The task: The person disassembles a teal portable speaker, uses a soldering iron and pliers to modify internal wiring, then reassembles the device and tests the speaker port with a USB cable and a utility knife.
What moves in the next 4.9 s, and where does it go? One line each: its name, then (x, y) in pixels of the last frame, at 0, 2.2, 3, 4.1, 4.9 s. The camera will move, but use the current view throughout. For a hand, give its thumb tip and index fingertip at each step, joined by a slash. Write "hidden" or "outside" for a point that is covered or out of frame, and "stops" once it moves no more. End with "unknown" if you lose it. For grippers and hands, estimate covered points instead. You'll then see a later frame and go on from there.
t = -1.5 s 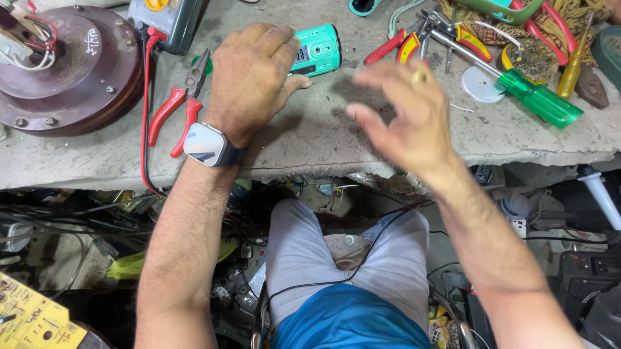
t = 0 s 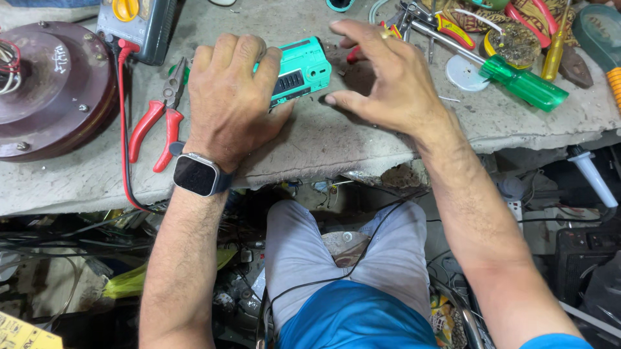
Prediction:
teal portable speaker: (293, 72) (285, 80) (292, 74) (295, 72) (306, 65)
red-handled utility knife: (357, 51) (357, 51) (357, 51) (450, 91) (447, 103)
left hand: (289, 103)/(272, 58) (280, 101)/(269, 65) (281, 102)/(278, 52) (283, 97)/(278, 48) (289, 87)/(279, 51)
right hand: (331, 100)/(342, 27) (583, 48)/(602, 41) (483, 97)/(519, 71) (452, 81)/(477, 72) (448, 114)/(441, 91)

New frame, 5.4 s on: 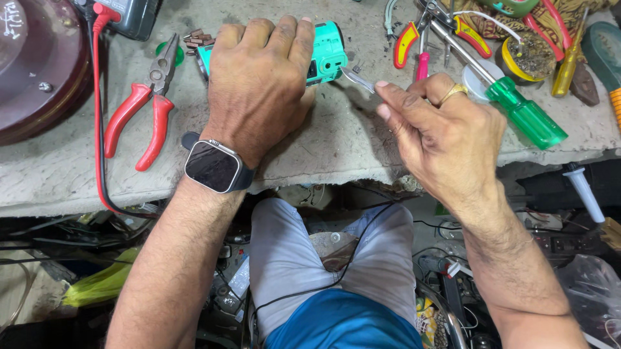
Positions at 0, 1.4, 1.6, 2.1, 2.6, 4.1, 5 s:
red-handled utility knife: (375, 90) (364, 79) (362, 79) (360, 80) (356, 85) hidden (402, 125)
left hand: (307, 87)/(302, 16) (295, 77)/(295, 22) (292, 73)/(293, 22) (297, 73)/(296, 16) (297, 67)/(292, 19) stops
right hand: (380, 107)/(381, 87) (370, 99)/(369, 77) (371, 101)/(369, 79) (368, 102)/(365, 82) (364, 106)/(363, 88) (589, 275)/outside (397, 126)/(384, 119)

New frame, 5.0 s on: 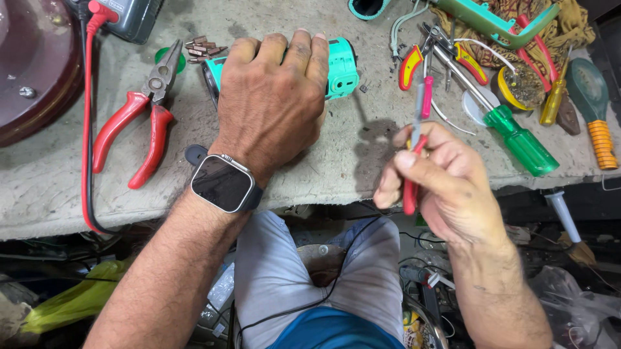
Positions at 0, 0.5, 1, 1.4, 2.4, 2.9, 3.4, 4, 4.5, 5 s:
teal portable speaker: (336, 69) (334, 67) (311, 60) (306, 60) (312, 61) (313, 62) (311, 64) (325, 66) (327, 53) (322, 53)
red-handled utility knife: (414, 153) (383, 163) (414, 143) (412, 140) (408, 135) (407, 133) (404, 133) (410, 132) (414, 127) (408, 131)
left hand: (309, 83)/(315, 33) (309, 85)/(313, 32) (318, 94)/(302, 48) (319, 86)/(310, 47) (314, 95)/(312, 49) (315, 99)/(307, 45) (312, 106)/(310, 33) (316, 104)/(318, 26) (300, 79)/(293, 65) (298, 87)/(295, 32)
right hand: (411, 154)/(395, 145) (383, 145)/(361, 150) (420, 120)/(395, 117) (416, 126)/(394, 122) (411, 125)/(390, 121) (406, 128)/(386, 123) (402, 132)/(383, 127) (410, 127)/(390, 120) (424, 116)/(400, 112) (415, 121)/(394, 118)

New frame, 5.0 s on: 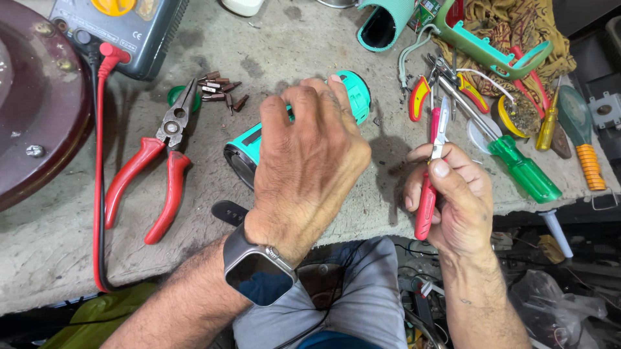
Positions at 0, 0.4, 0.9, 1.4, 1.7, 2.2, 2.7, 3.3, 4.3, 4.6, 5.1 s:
teal portable speaker: (353, 99) (358, 101) (365, 105) (352, 100) (349, 97) (351, 96) (350, 94) (344, 94) (331, 96) (333, 103) (338, 102)
left hand: (326, 131)/(327, 79) (327, 127)/(329, 76) (334, 127)/(341, 77) (321, 126)/(324, 76) (318, 122)/(320, 73) (319, 119)/(320, 86) (316, 114)/(313, 99) (321, 105)/(313, 89) (337, 138)/(306, 70) (338, 146)/(314, 78) (340, 141)/(309, 95)

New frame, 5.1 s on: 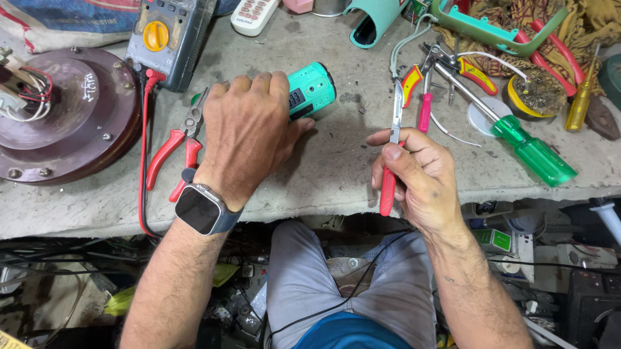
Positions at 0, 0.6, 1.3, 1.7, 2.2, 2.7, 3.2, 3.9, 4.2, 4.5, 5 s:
teal portable speaker: (303, 92) (310, 104) (320, 123) (315, 98) stops
red-handled utility knife: (392, 153) (396, 155) (405, 150) (394, 146) (362, 145) (353, 149) (353, 145) stops
left hand: (310, 126)/(275, 89) (311, 133)/(303, 76) (327, 146)/(322, 95) (327, 125)/(306, 76) (323, 130)/(297, 65) (316, 128)/(295, 72) (315, 130)/(294, 71) (315, 127)/(292, 71) (312, 118)/(289, 69) (306, 107)/(289, 68) (296, 104)/(288, 69)
right hand: (391, 146)/(373, 142) (391, 162)/(376, 143) (406, 160)/(395, 134) (392, 159)/(392, 128) (358, 157)/(355, 127) (348, 159)/(345, 131) (350, 157)/(347, 127) (349, 156)/(345, 131) (348, 157)/(343, 129) stops

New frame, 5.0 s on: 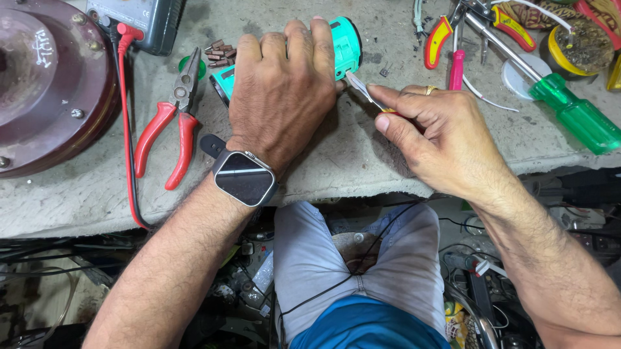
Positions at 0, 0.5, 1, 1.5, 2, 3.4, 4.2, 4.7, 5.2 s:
red-handled utility knife: (381, 108) (381, 107) (383, 105) (393, 107) (386, 103) (377, 99) (408, 112) (398, 113) (385, 110)
left hand: (316, 61)/(307, 15) (321, 64)/(307, 16) (331, 80)/(308, 18) (337, 86)/(308, 16) (337, 85)/(307, 16) (338, 81)/(305, 15) (336, 90)/(303, 20) stops
right hand: (379, 124)/(370, 89) (378, 121)/(373, 89) (380, 118)/(372, 86) (390, 121)/(382, 88) (382, 114)/(374, 83) (377, 113)/(369, 82) (398, 125)/(394, 88) (398, 124)/(386, 91) (383, 120)/(373, 90)

